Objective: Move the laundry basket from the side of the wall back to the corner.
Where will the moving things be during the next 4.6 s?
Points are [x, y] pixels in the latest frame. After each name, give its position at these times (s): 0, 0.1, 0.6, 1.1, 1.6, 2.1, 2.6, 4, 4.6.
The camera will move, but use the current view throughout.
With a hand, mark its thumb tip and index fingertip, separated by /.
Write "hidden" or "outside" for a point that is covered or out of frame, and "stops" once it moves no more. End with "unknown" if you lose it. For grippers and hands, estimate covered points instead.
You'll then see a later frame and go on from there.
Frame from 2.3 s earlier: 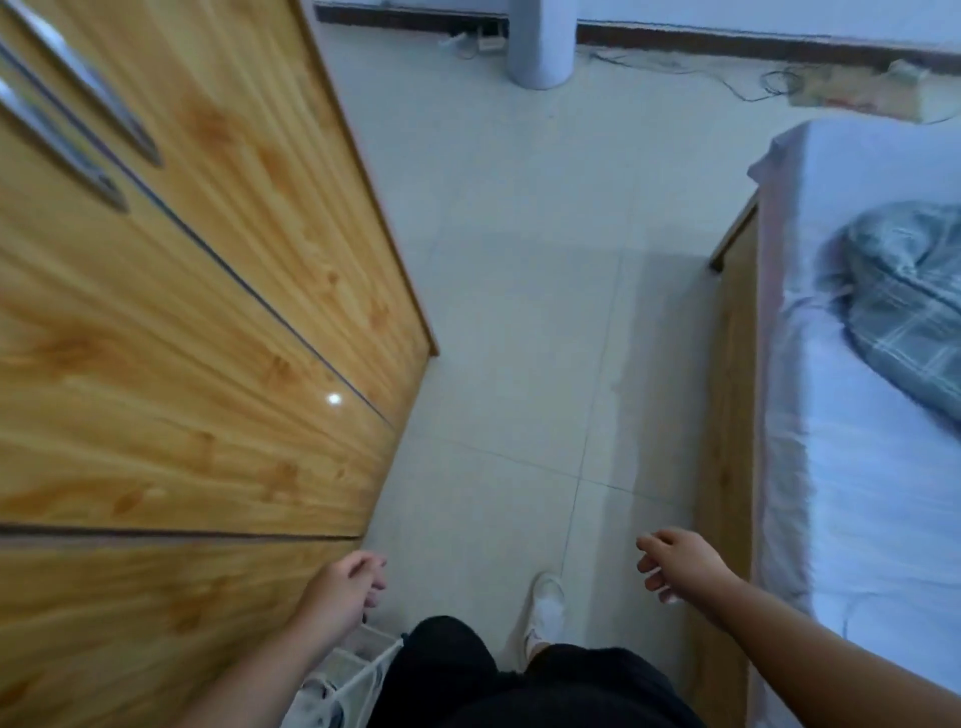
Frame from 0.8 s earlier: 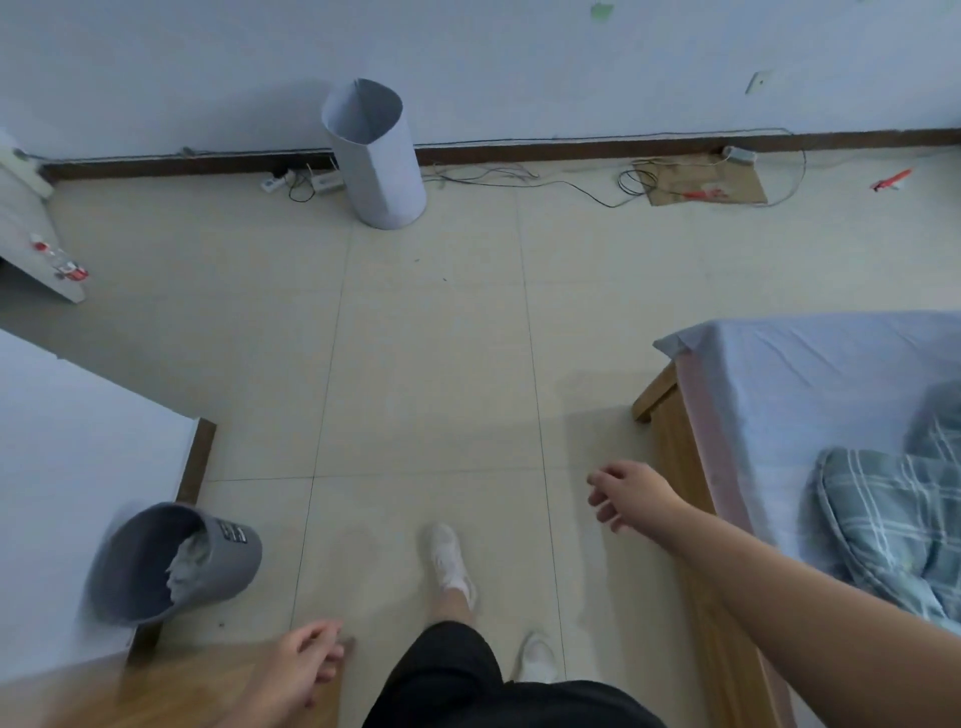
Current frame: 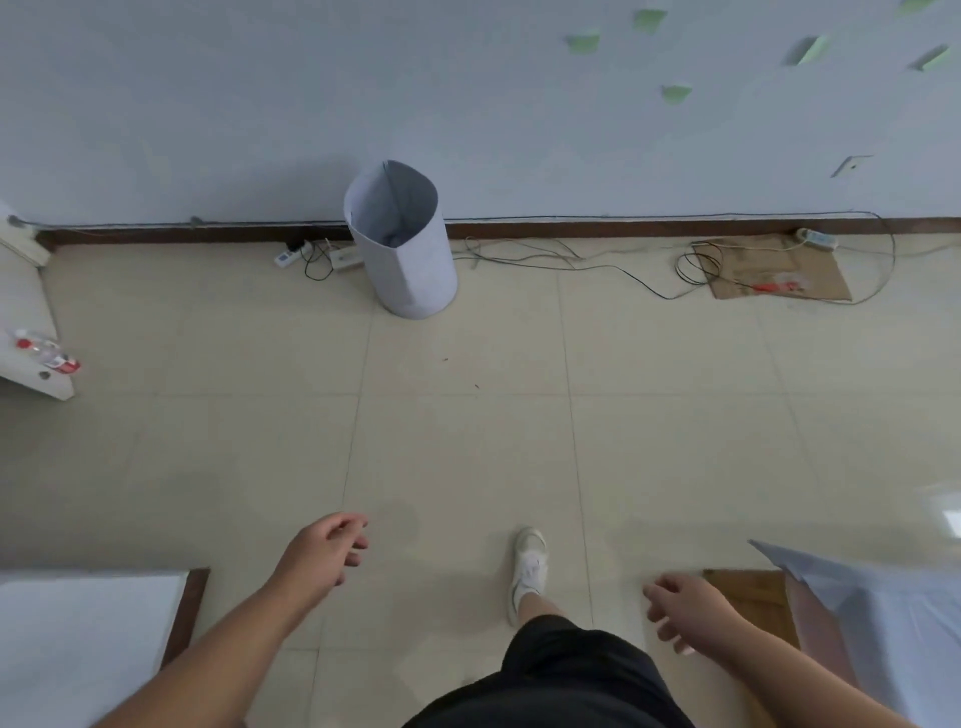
gray fabric laundry basket with clothes: [401, 240] [401, 240] [401, 240] [401, 240] [401, 240] [401, 240] [406, 249] [348, 223] [376, 327]
left hand: [357, 525]/[369, 531] [359, 504]/[370, 509] [331, 392]/[340, 396] [317, 193]/[324, 194] [330, 159]/[337, 166] [347, 180]/[347, 186] [346, 214]/[351, 218] [319, 215]/[321, 219] [425, 308]/[417, 319]
right hand: [651, 591]/[651, 609] [631, 522]/[629, 535] [508, 266]/[506, 274] [508, 227]/[506, 235] [458, 117]/[458, 124] [437, 171]/[441, 178] [435, 197]/[434, 198] [304, 102]/[307, 103] [260, 239]/[269, 233]

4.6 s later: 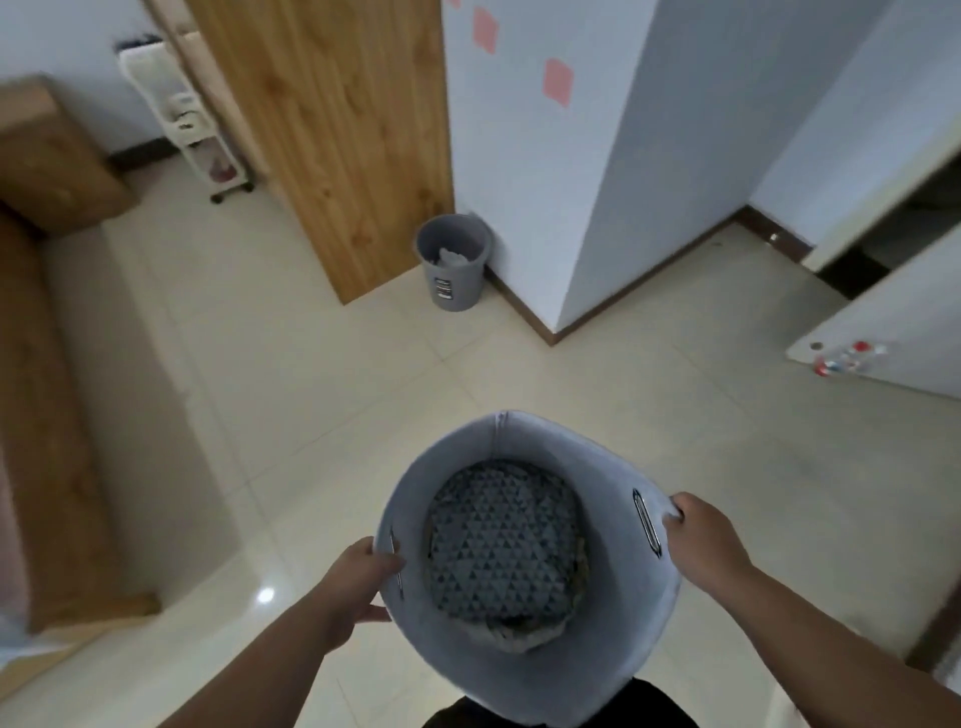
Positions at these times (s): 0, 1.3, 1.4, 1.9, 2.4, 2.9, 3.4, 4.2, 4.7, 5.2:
gray fabric laundry basket with clothes: [522, 563] [271, 364] [257, 351] [182, 276] [128, 213] [96, 169] [86, 109] [115, 101] [164, 136] [194, 162]
left hand: [400, 573]/[410, 558] [120, 407]/[136, 393] [99, 388]/[114, 375] [30, 288]/[46, 281] outside outside outside [60, 47]/[62, 47] [111, 86]/[116, 84] [143, 113]/[153, 115]
right hand: [677, 521]/[676, 534] [318, 265]/[321, 266] [306, 254]/[310, 257] [229, 187]/[226, 190] [165, 133]/[162, 135] [139, 99]/[145, 104] [129, 55]/[127, 54] [136, 61]/[131, 65] [178, 115]/[176, 116] [206, 150]/[205, 154]

